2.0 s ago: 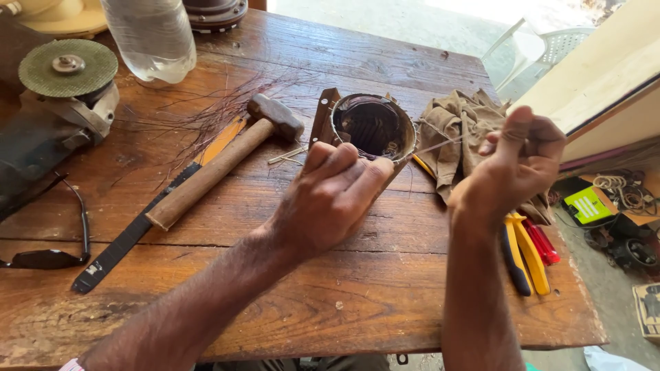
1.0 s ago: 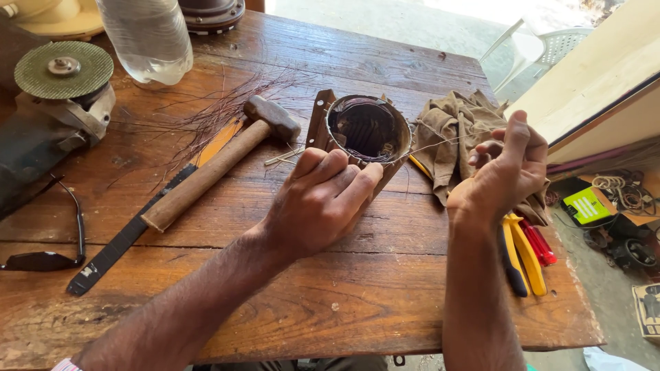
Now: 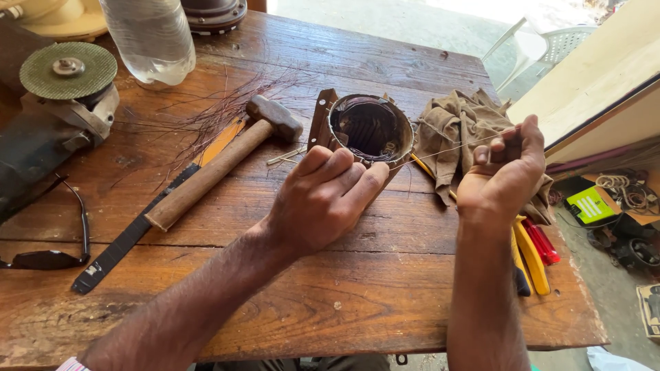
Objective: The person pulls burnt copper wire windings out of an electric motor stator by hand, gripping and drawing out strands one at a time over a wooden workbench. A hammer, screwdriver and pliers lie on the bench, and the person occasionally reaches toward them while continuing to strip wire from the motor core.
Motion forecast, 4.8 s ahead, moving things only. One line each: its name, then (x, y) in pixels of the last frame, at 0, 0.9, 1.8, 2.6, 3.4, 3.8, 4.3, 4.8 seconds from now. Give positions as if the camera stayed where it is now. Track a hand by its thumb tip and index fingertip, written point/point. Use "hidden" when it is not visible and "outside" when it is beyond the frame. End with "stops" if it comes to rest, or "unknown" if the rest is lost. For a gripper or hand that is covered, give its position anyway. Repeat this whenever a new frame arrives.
electric motor stator: (364, 142) (400, 187) (400, 187) (400, 187) (441, 189) (442, 190) (435, 189) (432, 188)
copper wire strand: (438, 153) (447, 172) (336, 139) hidden hidden hidden hidden hidden
left hand: (381, 181)/(380, 169) (397, 206)/(385, 188) (341, 149)/(328, 143) (255, 124)/(245, 119) (435, 206)/(434, 192) (439, 206)/(440, 194) (435, 208)/(435, 194) (432, 207)/(426, 195)
right hand: (538, 121)/(527, 135) (633, 161)/(617, 181) (645, 173)/(596, 176) (600, 164)/(561, 166) (469, 188)/(472, 192) (463, 187)/(464, 188) (450, 198)/(442, 193) (446, 199)/(435, 195)

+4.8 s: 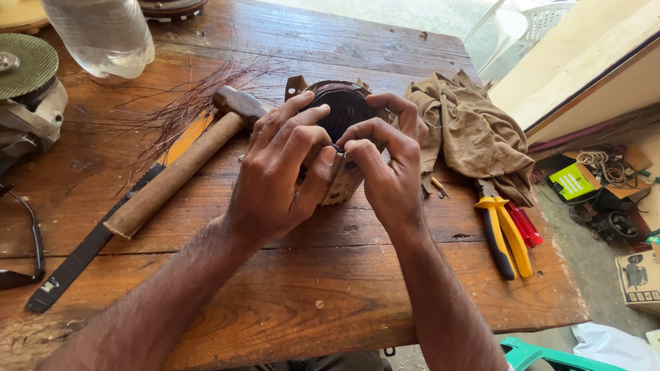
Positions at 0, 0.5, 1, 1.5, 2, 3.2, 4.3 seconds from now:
left hand: (326, 150)/(323, 139) (330, 153)/(334, 137) (325, 155)/(335, 126) (329, 160)/(339, 119) (339, 164)/(312, 86) (293, 160)/(280, 112) (321, 153)/(333, 119)
right hand: (351, 146)/(344, 145) (350, 145)/(346, 143) (349, 143)/(345, 138) (346, 144)/(346, 139) (346, 136)/(347, 133) (366, 131)/(375, 118) (337, 148)/(354, 128)

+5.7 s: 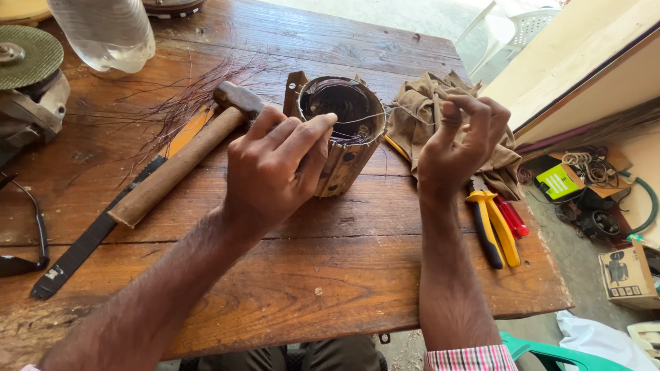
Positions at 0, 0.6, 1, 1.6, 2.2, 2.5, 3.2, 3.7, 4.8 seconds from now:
electric motor stator: (338, 134) (339, 136) (333, 137) (333, 137) (333, 137) (333, 137) (333, 137) (333, 137) (334, 117)
copper wire strand: (379, 114) (398, 126) (363, 123) (205, 45) (136, 37) (108, 27) hidden hidden hidden
left hand: (324, 135)/(325, 119) (335, 142)/(331, 131) (326, 124)/(319, 122) (189, 41)/(190, 44) (123, 35)/(132, 40) (94, 32)/(109, 34) (91, 24)/(98, 24) (138, 70)/(140, 52) (336, 137)/(330, 122)
right hand: (453, 97)/(449, 104) (499, 113)/(494, 117) (500, 114)/(495, 117) (451, 101)/(444, 102) (442, 102)/(438, 102) (442, 102)/(440, 101) (439, 104)/(437, 102) (437, 104)/(434, 103) (350, 126)/(350, 118)

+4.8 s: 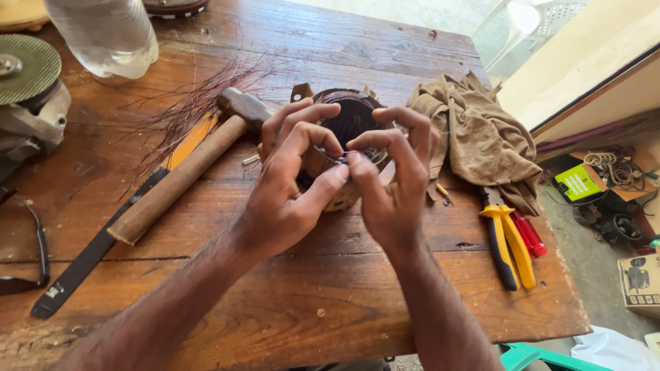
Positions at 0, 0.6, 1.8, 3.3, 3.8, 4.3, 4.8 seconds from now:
electric motor stator: (339, 142) (350, 96) (348, 86) (347, 83) (348, 84) (348, 84) (346, 100)
copper wire strand: hidden (355, 113) (373, 70) (371, 134) (420, 125) (420, 129) (410, 129)
left hand: (340, 170)/(335, 153) (333, 111)/(332, 99) (327, 123)/(332, 117) (359, 163)/(357, 150) (383, 199)/(375, 181) (364, 168)/(361, 160) (352, 148)/(347, 136)
right hand: (356, 157)/(356, 148) (367, 109)/(391, 90) (346, 124)/(352, 103) (386, 104)/(387, 103) (447, 90)/(445, 94) (472, 98)/(473, 99) (471, 105)/(468, 110)

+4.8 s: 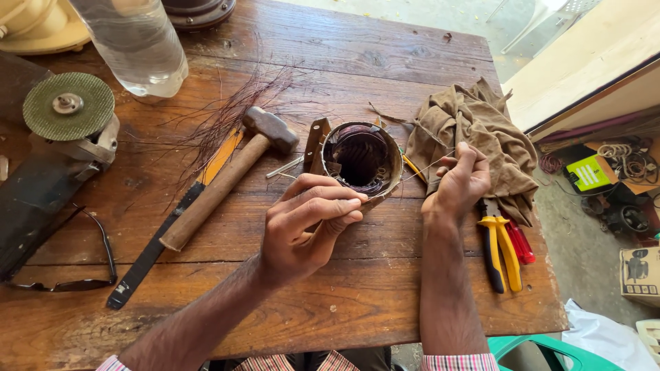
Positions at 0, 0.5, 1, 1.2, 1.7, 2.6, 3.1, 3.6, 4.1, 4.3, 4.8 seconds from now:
copper wire strand: (407, 178) (371, 163) (386, 154) (383, 152) (393, 158) (238, 108) (173, 93) (178, 97) hidden hidden hidden
bunch of burnt copper wires: (225, 116) (225, 116) (225, 116) (225, 116) (225, 116) (225, 116) (225, 116) (225, 116) (225, 116) (225, 116) (246, 119)
left hand: (360, 218)/(357, 211) (322, 174)/(323, 169) (306, 162)/(310, 149) (305, 157)/(309, 147) (327, 177)/(328, 168) (224, 113)/(225, 105) (154, 89)/(165, 95) (161, 89)/(168, 95) (249, 137)/(202, 73) (254, 130)/(201, 70) (248, 130)/(223, 103)
right hand: (464, 145)/(461, 148) (474, 145)/(468, 149) (484, 148)/(469, 148) (483, 147)/(469, 147) (479, 143)/(471, 145) (487, 138)/(465, 135) (491, 139)/(470, 142) (492, 141)/(473, 144) (486, 140)/(469, 144) (492, 142)/(474, 147) (495, 143)/(476, 147)

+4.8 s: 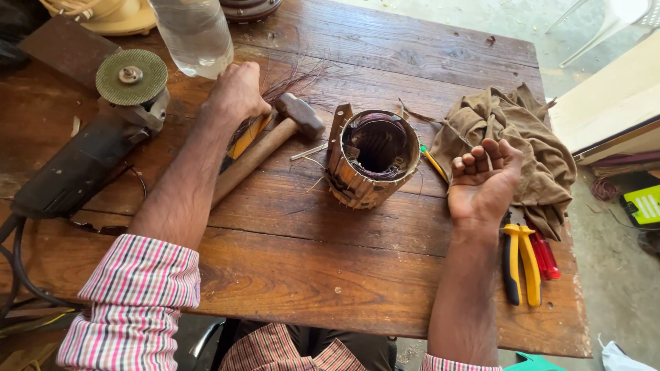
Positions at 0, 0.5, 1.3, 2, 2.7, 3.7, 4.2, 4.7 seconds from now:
electric motor stator: (372, 158) (372, 158) (372, 158) (372, 158) (369, 144) stops
bunch of burnt copper wires: (264, 97) (256, 95) (237, 94) stops
left hand: (271, 112)/(251, 86) (258, 112)/(246, 92) (320, 157)/(320, 144) (302, 103)/(300, 100) (365, 180)/(364, 158) (366, 179)/(364, 150) (367, 179)/(363, 144) (368, 179)/(361, 143)
right hand: (509, 142)/(489, 146) (513, 142)/(494, 146) (454, 139)/(453, 139) (433, 141)/(434, 135) (395, 166)/(393, 162) (387, 165)/(383, 149) (379, 170)/(373, 155) (379, 164)/(374, 159)

